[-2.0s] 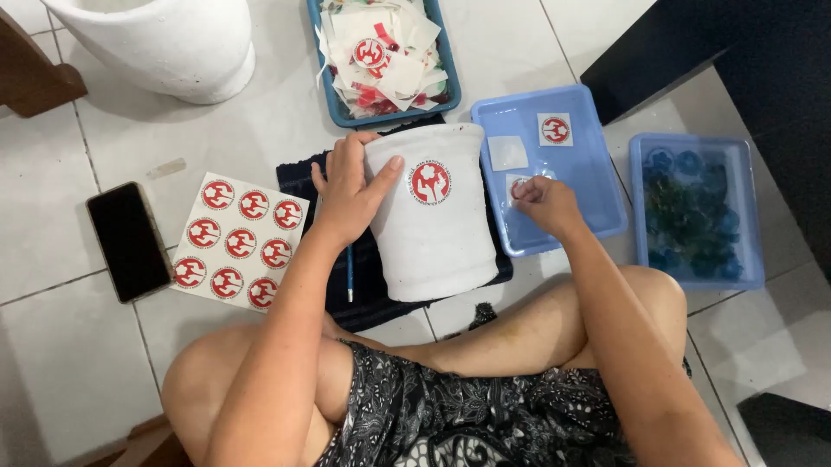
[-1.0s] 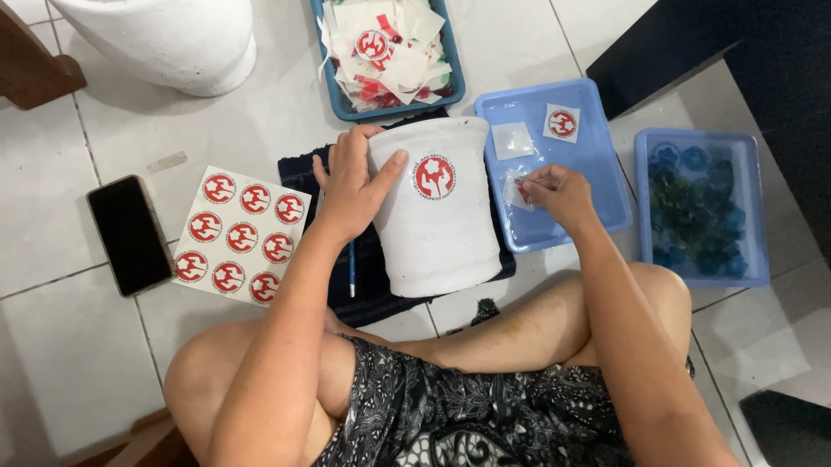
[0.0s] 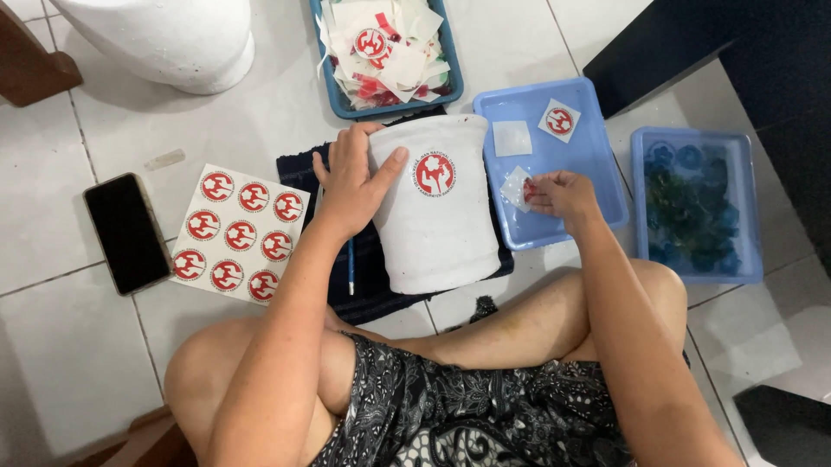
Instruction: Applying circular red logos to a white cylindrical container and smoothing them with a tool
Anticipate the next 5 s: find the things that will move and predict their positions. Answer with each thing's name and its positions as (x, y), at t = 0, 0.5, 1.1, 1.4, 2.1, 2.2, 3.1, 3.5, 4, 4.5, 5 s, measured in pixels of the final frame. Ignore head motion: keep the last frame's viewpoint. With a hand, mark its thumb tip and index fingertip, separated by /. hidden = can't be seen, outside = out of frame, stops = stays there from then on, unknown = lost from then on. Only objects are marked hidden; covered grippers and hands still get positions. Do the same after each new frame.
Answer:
round red logo decal: (530, 191) (558, 185) (463, 237) (463, 237) (437, 226) (445, 228) (456, 239) (452, 237) (441, 234) (420, 234) (407, 233)
left hand: (403, 149)/(383, 135) (406, 150)/(385, 136) (401, 152)/(383, 137) (393, 152)/(388, 135) (399, 162)/(368, 114) (424, 192)/(368, 114) (439, 237)/(365, 114) (421, 205)/(359, 111) (433, 232)/(369, 125) (412, 226)/(345, 124) (400, 219)/(361, 129)
right hand: (536, 182)/(534, 183) (567, 171)/(568, 172) (389, 283)/(405, 241) (432, 291)/(392, 272) (416, 262)/(430, 205) (448, 257)/(460, 205) (467, 268)/(460, 222) (439, 279)/(437, 238) (451, 268)/(457, 221) (432, 271)/(434, 221) (435, 264)/(430, 224)

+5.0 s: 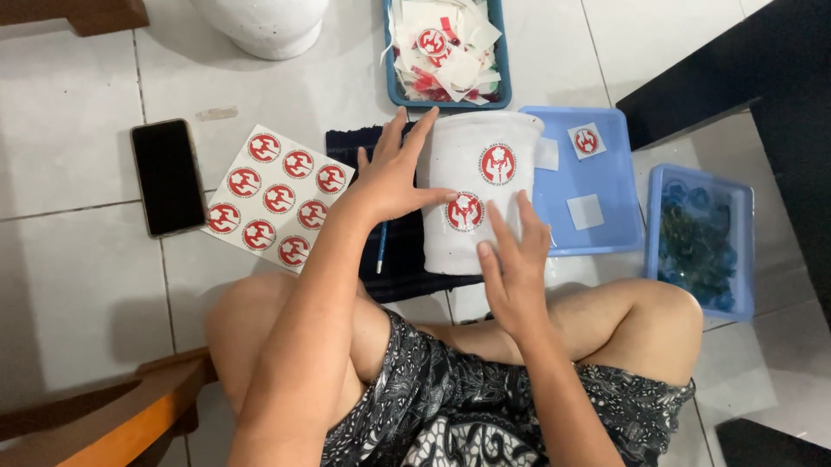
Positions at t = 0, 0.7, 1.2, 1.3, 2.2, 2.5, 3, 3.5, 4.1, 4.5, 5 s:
white cylindrical pot: (482, 192) (475, 191) (479, 191) (480, 190) (484, 193) (486, 193) (484, 194) (476, 193) (485, 191) (499, 185) (497, 183)
round red logo decal: (464, 211) (468, 206) (469, 204) (471, 203) (482, 204) stops
blue craft knife: (383, 239) (383, 239) (383, 239) (383, 239) (383, 239) (383, 239) (383, 239) (389, 220) (595, 250) (570, 222) (547, 217)
left hand: (457, 198)/(434, 109) (467, 185)/(439, 113) (472, 180)/(441, 115) (474, 182)/(443, 115) (475, 188)/(458, 111) (481, 183)/(457, 112) (470, 143)/(461, 113) (457, 131)/(457, 110) (474, 180)/(451, 113) (488, 178)/(455, 113) (486, 181)/(457, 114)
right hand: (484, 244)/(486, 206) (486, 210)/(522, 185) (498, 207)/(526, 187) (501, 212)/(532, 190) (503, 212)/(537, 191) (510, 198)/(545, 181) (401, 252)/(405, 243) (385, 252)/(387, 245) (640, 249)/(611, 223) (551, 212)/(552, 208) (520, 209)/(531, 206)

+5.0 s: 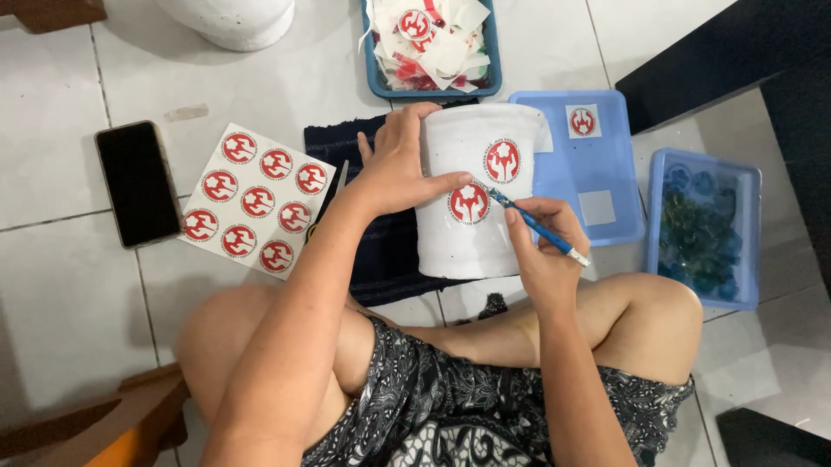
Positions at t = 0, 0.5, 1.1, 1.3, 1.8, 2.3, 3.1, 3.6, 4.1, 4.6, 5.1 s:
blue craft knife: (534, 224) (542, 225) (538, 240) (531, 246) (533, 270) (597, 277) (546, 272) (551, 274) (548, 276) (559, 280) (556, 282)
left hand: (471, 181)/(438, 108) (469, 182)/(434, 112) (483, 183)/(434, 108) (486, 187)/(433, 108) (494, 190)/(438, 105) (391, 89)/(389, 92) (532, 216)/(508, 293) (532, 218)/(508, 298) (534, 216)/(504, 296) (564, 265)/(492, 302) (546, 265)/(496, 309)
right hand: (508, 210)/(520, 207) (514, 209)/(526, 208) (516, 222)/(525, 226) (509, 228)/(520, 231) (512, 246)/(513, 245) (586, 249)/(580, 241) (509, 234)/(497, 232) (515, 232)/(498, 231) (509, 236)/(500, 231) (490, 275)/(508, 256) (483, 271)/(499, 257)

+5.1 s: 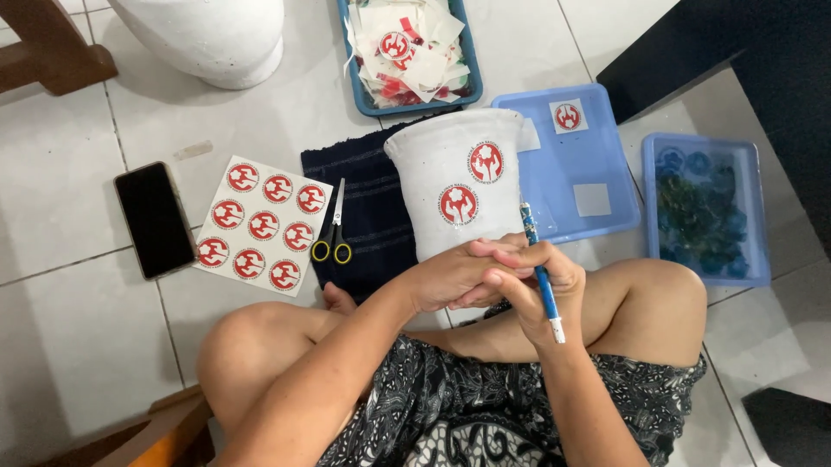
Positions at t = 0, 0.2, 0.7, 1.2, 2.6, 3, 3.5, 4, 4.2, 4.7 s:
blue craft knife: (541, 272) (544, 272) (537, 225) (532, 222) (527, 167) (504, 171) (497, 148) (496, 130) (506, 127) (534, 132)
left hand: (531, 257)/(488, 303) (531, 258)/(476, 302) (466, 162)/(427, 137) (462, 170)/(422, 122) (450, 195)/(418, 119) (451, 198)/(417, 121) (454, 202)/(421, 123) stops
right hand: (477, 269)/(491, 255) (485, 262)/(495, 259) (478, 220)/(519, 204) (468, 221)/(513, 203) (489, 184)/(494, 178) (472, 189)/(477, 184) (472, 179)/(479, 165) (473, 165)/(483, 150) (481, 157)/(492, 145) (500, 151)/(512, 145)

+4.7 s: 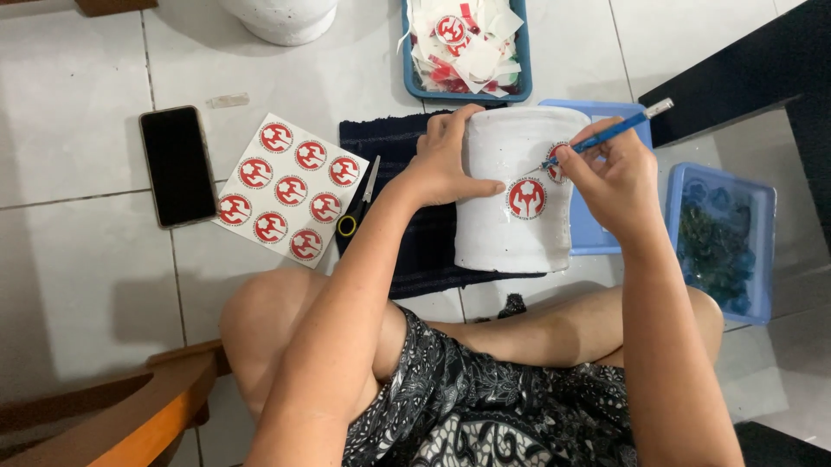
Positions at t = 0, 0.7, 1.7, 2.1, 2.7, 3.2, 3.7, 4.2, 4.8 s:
blue craft knife: (602, 136) (600, 230) (671, 193) (678, 181) (674, 171) (672, 170) (675, 171) stops
left hand: (499, 192)/(479, 114) (521, 183)/(479, 113) (434, 106)/(432, 111) (448, 92)/(448, 94) (404, 21)/outside (422, 22)/(413, 26) outside outside (494, 105)/(484, 130)
right hand: (563, 150)/(576, 145) (583, 208)/(577, 198) (662, 174)/(655, 170) (674, 163)/(663, 159) (667, 154)/(658, 152) (665, 152)/(655, 151) (669, 153)/(659, 152) (668, 155)/(659, 154) (678, 154)/(662, 154)

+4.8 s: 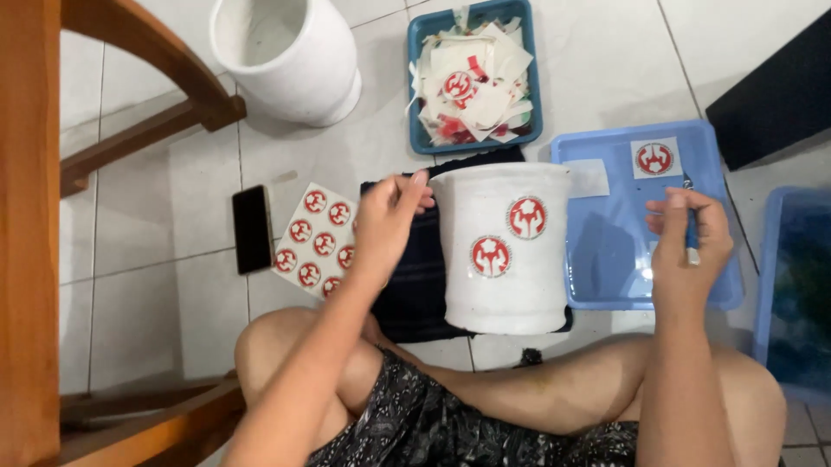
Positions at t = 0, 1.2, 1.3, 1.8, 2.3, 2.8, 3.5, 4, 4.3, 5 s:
blue craft knife: (691, 223) (468, 316) (468, 317) (477, 332) (497, 337) (537, 325) (576, 301) (586, 285) (595, 277) (592, 240)
left hand: (421, 177)/(423, 197) (452, 255)/(434, 225) (454, 254)/(435, 225) (457, 255)/(434, 224) (461, 270)/(436, 224) (466, 275)/(435, 223) (471, 282)/(435, 223) (476, 284)/(435, 222) stops
right hand: (681, 197)/(669, 196) (462, 287)/(468, 307) (461, 289)/(466, 310) (474, 303)/(476, 324) (490, 308)/(496, 324) (514, 305)/(532, 310) (540, 287)/(560, 289) (548, 275)/(569, 275) (558, 272)/(578, 270) (563, 252)/(585, 240)

